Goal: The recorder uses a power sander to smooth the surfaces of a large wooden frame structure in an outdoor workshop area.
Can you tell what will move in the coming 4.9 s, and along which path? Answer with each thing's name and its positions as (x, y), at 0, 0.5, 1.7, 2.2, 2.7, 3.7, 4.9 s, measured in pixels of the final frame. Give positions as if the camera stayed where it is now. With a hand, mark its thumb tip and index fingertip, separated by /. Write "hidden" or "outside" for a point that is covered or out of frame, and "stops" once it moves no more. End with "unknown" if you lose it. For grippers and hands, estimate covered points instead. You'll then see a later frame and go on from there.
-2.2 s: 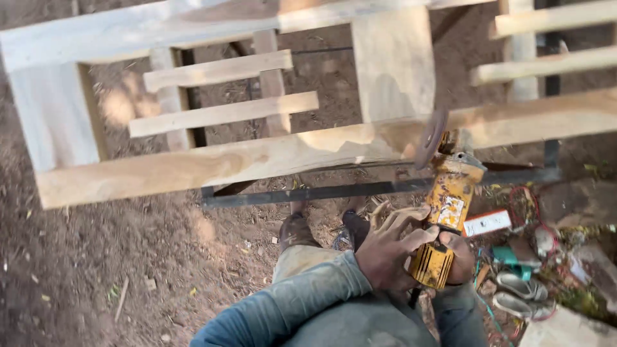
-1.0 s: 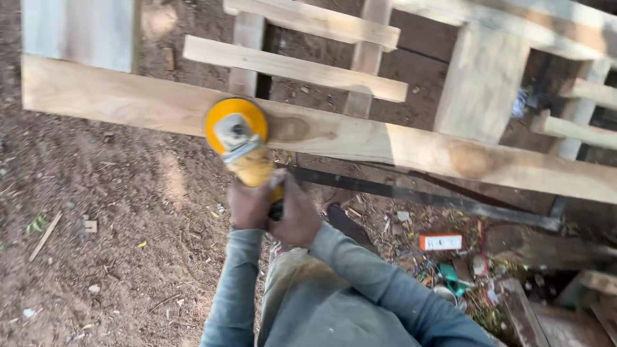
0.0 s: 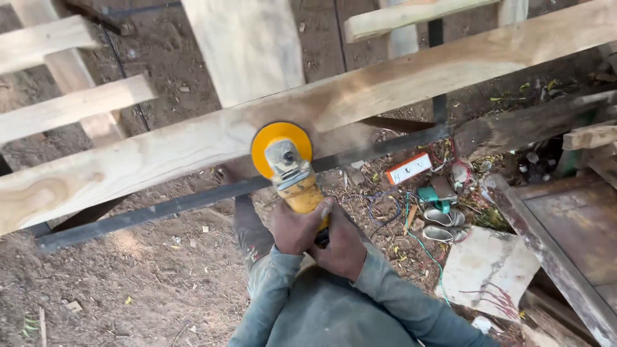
yellow angle grinder with sanding disc: (298, 188) (443, 168) (263, 188) (392, 148) (535, 148) (320, 170) (569, 143)
left hand: (329, 202)/(321, 197) (464, 189)/(446, 176) (291, 192)/(282, 187) (421, 164)/(406, 158) (553, 170)/(510, 165) (350, 180)/(340, 175) (595, 163)/(555, 157)
right hand: (304, 242)/(323, 203) (417, 211)/(440, 192) (285, 244)/(295, 189) (398, 207)/(413, 166) (506, 192)/(528, 168) (334, 223)/(356, 176) (545, 188)/(565, 166)

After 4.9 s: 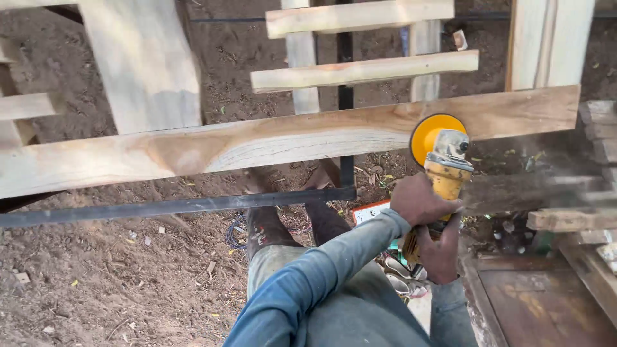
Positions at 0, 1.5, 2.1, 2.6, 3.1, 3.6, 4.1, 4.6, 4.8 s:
yellow angle grinder with sanding disc: (444, 180) (318, 145) (456, 138) (546, 125) (437, 130) (248, 168) (336, 175) (503, 155) (544, 150)
left hand: (459, 204)/(434, 193) (350, 155)/(338, 152) (487, 154)/(466, 144) (569, 147)/(536, 136) (466, 149)/(438, 138) (277, 177)/(269, 171) (364, 187)/(354, 183) (535, 177)/(513, 163) (567, 174)/(540, 157)
right hand: (418, 222)/(442, 203) (327, 200)/(353, 153) (443, 187)/(474, 160) (518, 166)/(539, 153) (419, 179)/(440, 159) (276, 223)/(286, 170) (348, 230)/(366, 181) (483, 204)/(495, 186) (513, 197)/(527, 183)

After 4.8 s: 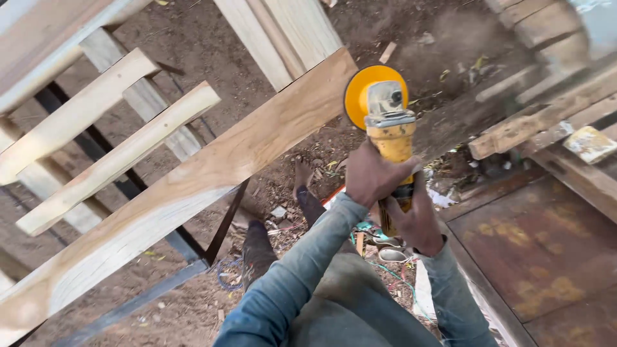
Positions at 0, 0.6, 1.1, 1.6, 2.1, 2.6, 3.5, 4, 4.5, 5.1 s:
yellow angle grinder with sanding disc: (390, 137) (262, 213) (77, 327) (144, 304) (391, 168) (324, 186) (319, 181) (126, 334) outside outside
left hand: (413, 161)/(391, 145) (293, 228)/(283, 216) (118, 316)/(119, 304) (184, 301)/(177, 290) (418, 187)/(402, 177) (353, 195)/(345, 189) (343, 204)/(323, 194) outside/(129, 328) outside outside
right hand: (383, 199)/(397, 173) (277, 270)/(291, 227) outside/(114, 314) outside/(188, 299) (391, 223)/(401, 195) (354, 237)/(366, 191) (325, 236)/(335, 203) outside/(150, 339) outside outside

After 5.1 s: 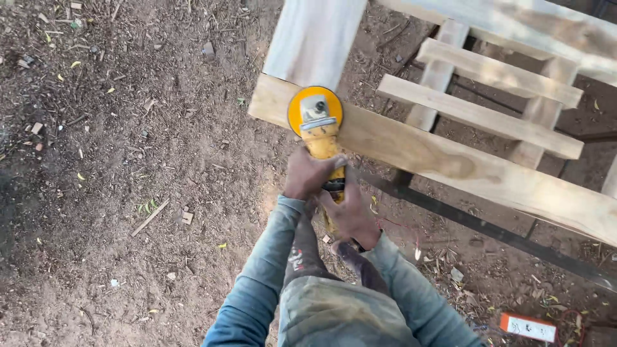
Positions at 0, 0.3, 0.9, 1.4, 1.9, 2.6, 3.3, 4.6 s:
yellow angle grinder with sanding disc: (322, 145) (282, 131) (357, 206) (533, 285) outside outside outside outside
left hand: (342, 160)/(332, 153) (301, 144)/(294, 139) (383, 229)/(373, 216) (544, 310)/(531, 291) outside outside outside outside
right hand: (322, 193)/(340, 162) (283, 181)/(303, 149) (350, 261)/(382, 230) (527, 345)/(555, 311) outside outside outside outside

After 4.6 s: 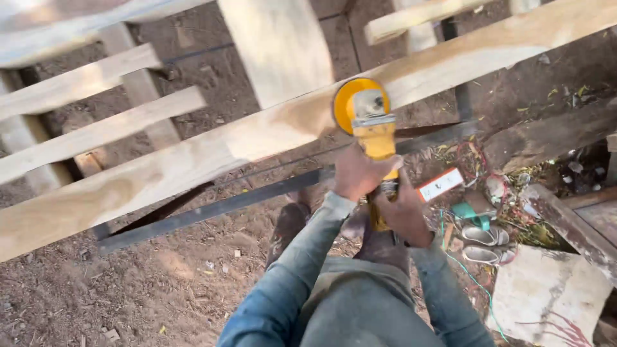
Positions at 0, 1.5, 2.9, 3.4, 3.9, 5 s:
yellow angle grinder with sanding disc: (376, 140) outside (249, 316) (318, 289) (358, 304) (493, 278)
left hand: (399, 165)/(387, 155) outside outside outside (93, 225)/(40, 211) (403, 161)/(428, 110)
right hand: (376, 196)/(381, 175) outside (254, 330)/(257, 299) (306, 323)/(303, 288) (342, 329)/(341, 297) (489, 294)/(472, 275)

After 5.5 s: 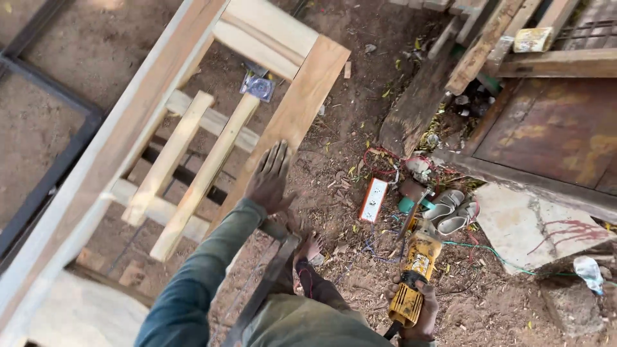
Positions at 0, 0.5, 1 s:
yellow angle grinder with sanding disc: (418, 263) (432, 225) (434, 155)
left hand: (300, 191)/(284, 148) (362, 111)/(340, 80) (371, 48)/(348, 25)
right hand: (421, 282)/(405, 267) (432, 240)/(412, 233) (441, 164)/(421, 171)

